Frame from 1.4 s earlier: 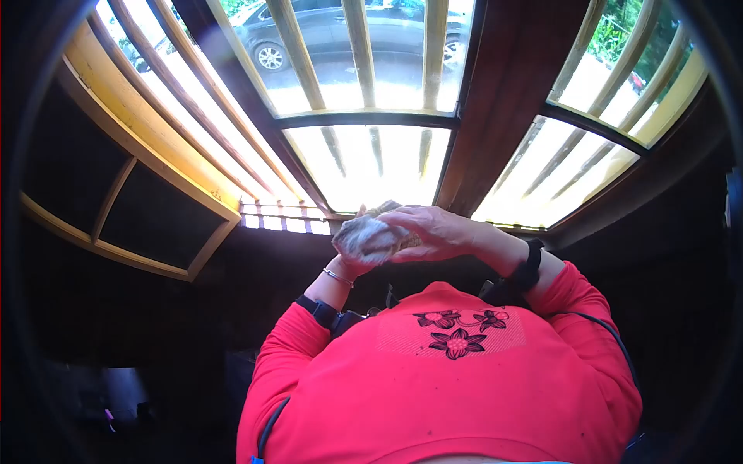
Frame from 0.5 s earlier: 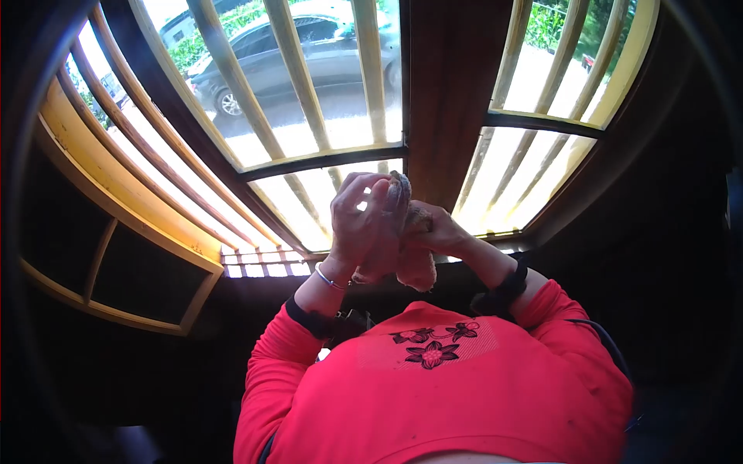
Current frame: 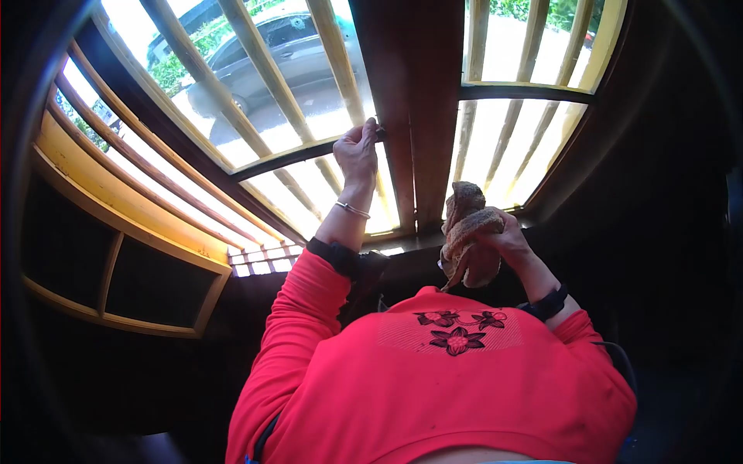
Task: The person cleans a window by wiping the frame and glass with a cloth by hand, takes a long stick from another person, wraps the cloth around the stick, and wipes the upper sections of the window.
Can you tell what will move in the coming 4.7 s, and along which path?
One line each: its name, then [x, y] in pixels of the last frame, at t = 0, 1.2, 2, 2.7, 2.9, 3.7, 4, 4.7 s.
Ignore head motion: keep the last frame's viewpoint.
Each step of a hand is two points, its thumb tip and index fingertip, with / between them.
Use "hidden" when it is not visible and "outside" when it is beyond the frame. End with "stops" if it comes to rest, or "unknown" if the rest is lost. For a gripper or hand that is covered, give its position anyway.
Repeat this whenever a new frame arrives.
grey cleaning cloth: [468, 235] [435, 246] [426, 247] [417, 248] [417, 247] [384, 244] [271, 244] [226, 189]
left hand: [373, 119]/[377, 126] [269, 301]/[268, 302] [263, 303]/[264, 310] [268, 308]/[269, 311] [270, 311]/[270, 313] [309, 281]/[336, 288] [245, 231]/[260, 206] [230, 177]/[237, 162]
right hand: [475, 233]/[472, 216] [451, 239]/[446, 226] unknown

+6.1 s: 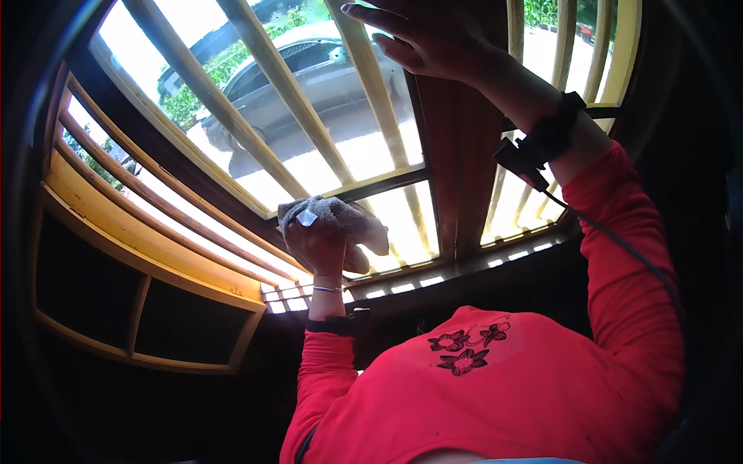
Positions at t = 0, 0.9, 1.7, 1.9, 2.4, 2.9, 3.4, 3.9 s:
grey cleaning cloth: [332, 225] [382, 165] [315, 195] [365, 172] [311, 99] [352, 174] outside [367, 123]
left hand: [342, 219]/[319, 206] [412, 161]/[395, 138] [295, 196]/[319, 186] [369, 170]/[378, 146] [333, 80]/[312, 51] [373, 168]/[356, 147] outside [397, 112]/[376, 82]
right hand: [386, 31]/[349, 4] [393, 27]/outside [392, 53]/outside [385, 52]/outside [398, 35]/outside [404, 26]/outside [419, 5]/outside [421, 7]/outside

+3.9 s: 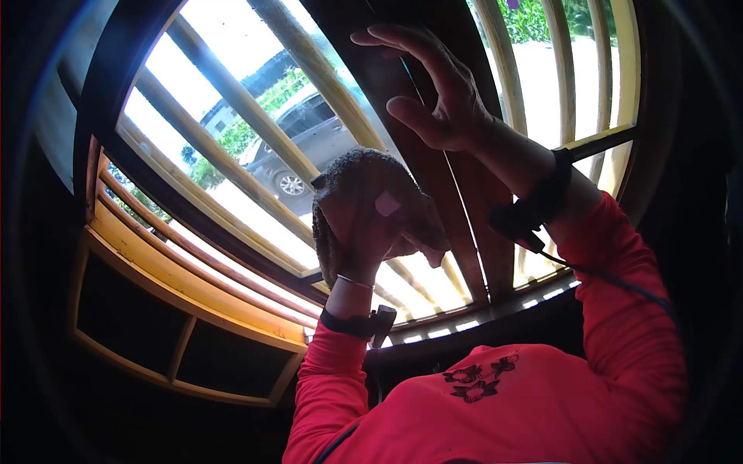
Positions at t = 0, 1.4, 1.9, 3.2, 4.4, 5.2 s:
grey cleaning cloth: [371, 203] [198, 107] [203, 202] [287, 272] [380, 84] [393, 90]
left hand: [398, 190]/[377, 162] [170, 107]/[151, 88] [194, 169]/[163, 157] [287, 242]/[264, 222] [187, 379]/[180, 328] [207, 367]/[207, 325]
right hand: [380, 106]/[375, 30] [380, 93]/[370, 47] [383, 102]/[370, 54] [373, 116]/[358, 90] [330, 96]/[310, 48] [343, 60]/[337, 30]

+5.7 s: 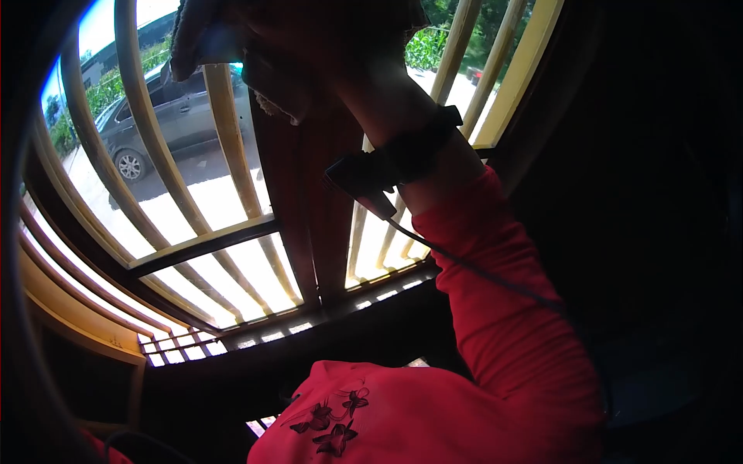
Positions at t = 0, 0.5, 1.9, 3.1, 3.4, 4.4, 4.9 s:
grey cleaning cloth: [273, 49] [275, 76] hidden [283, 205] [291, 228] [53, 226] [109, 26]

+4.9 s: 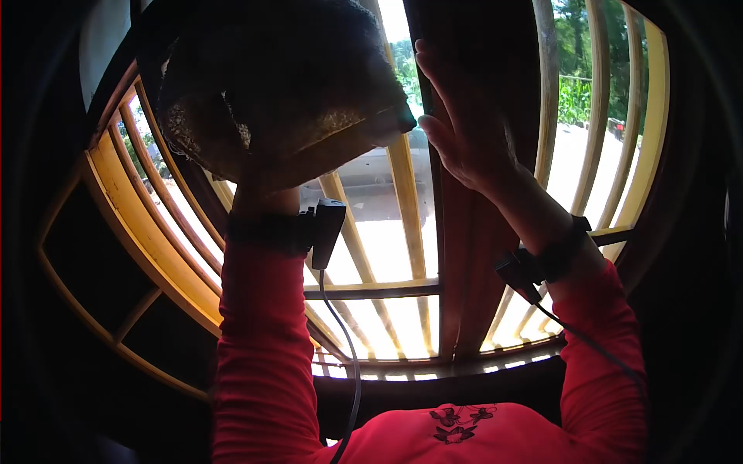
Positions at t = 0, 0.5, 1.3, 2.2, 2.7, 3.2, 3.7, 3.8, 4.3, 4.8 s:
grey cleaning cloth: [279, 90] [382, 252] [228, 123] [268, 94] [241, 102] [206, 119] [352, 148] [373, 228] [229, 184] [302, 313]
left hand: [307, 92]/[292, 67] [399, 243]/[386, 209] [233, 103]/[219, 77] [310, 84]/[302, 56] [228, 96]/[219, 73] [212, 109]/[204, 91] [345, 171]/[346, 149] [366, 229]/[372, 209] [238, 171]/[215, 151] [338, 278]/[318, 253]
right hand: [411, 122]/[416, 58] [423, 114]/[431, 52] [422, 122]/[429, 63] [406, 137]/[407, 78] [412, 133]/[412, 75] [407, 141]/[415, 73] [415, 133]/[426, 74] [414, 134]/[425, 76] [417, 137]/[423, 82] [420, 141]/[424, 85]

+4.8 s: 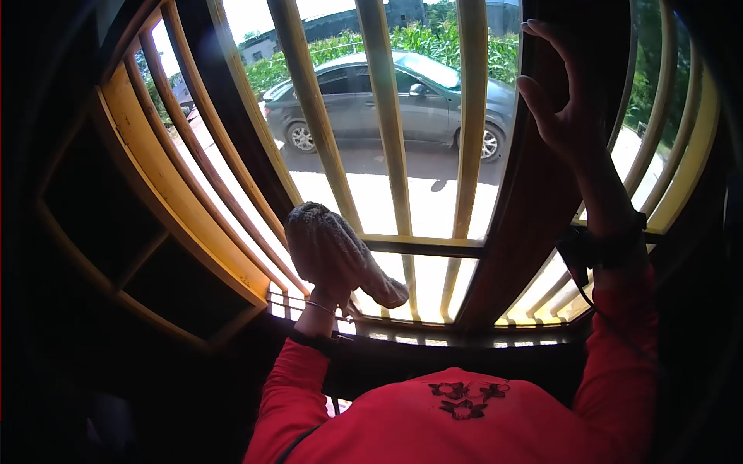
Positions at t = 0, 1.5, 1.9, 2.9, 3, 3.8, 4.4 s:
grey cleaning cloth: [337, 253] [440, 203] [407, 55] [478, 155] [465, 147] [520, 115] [527, 109]
left hand: [383, 218]/[365, 187] [449, 200]/[444, 169] [449, 26]/outside [513, 135]/[496, 88] [478, 115]/[468, 78] outside outside
right hand: [517, 74]/[532, 23] [527, 63]/[543, 24] [527, 65]/[548, 27] [476, 136]/[492, 49] [460, 159]/[484, 60] [517, 60]/[520, 33] [529, 68]/[545, 46]

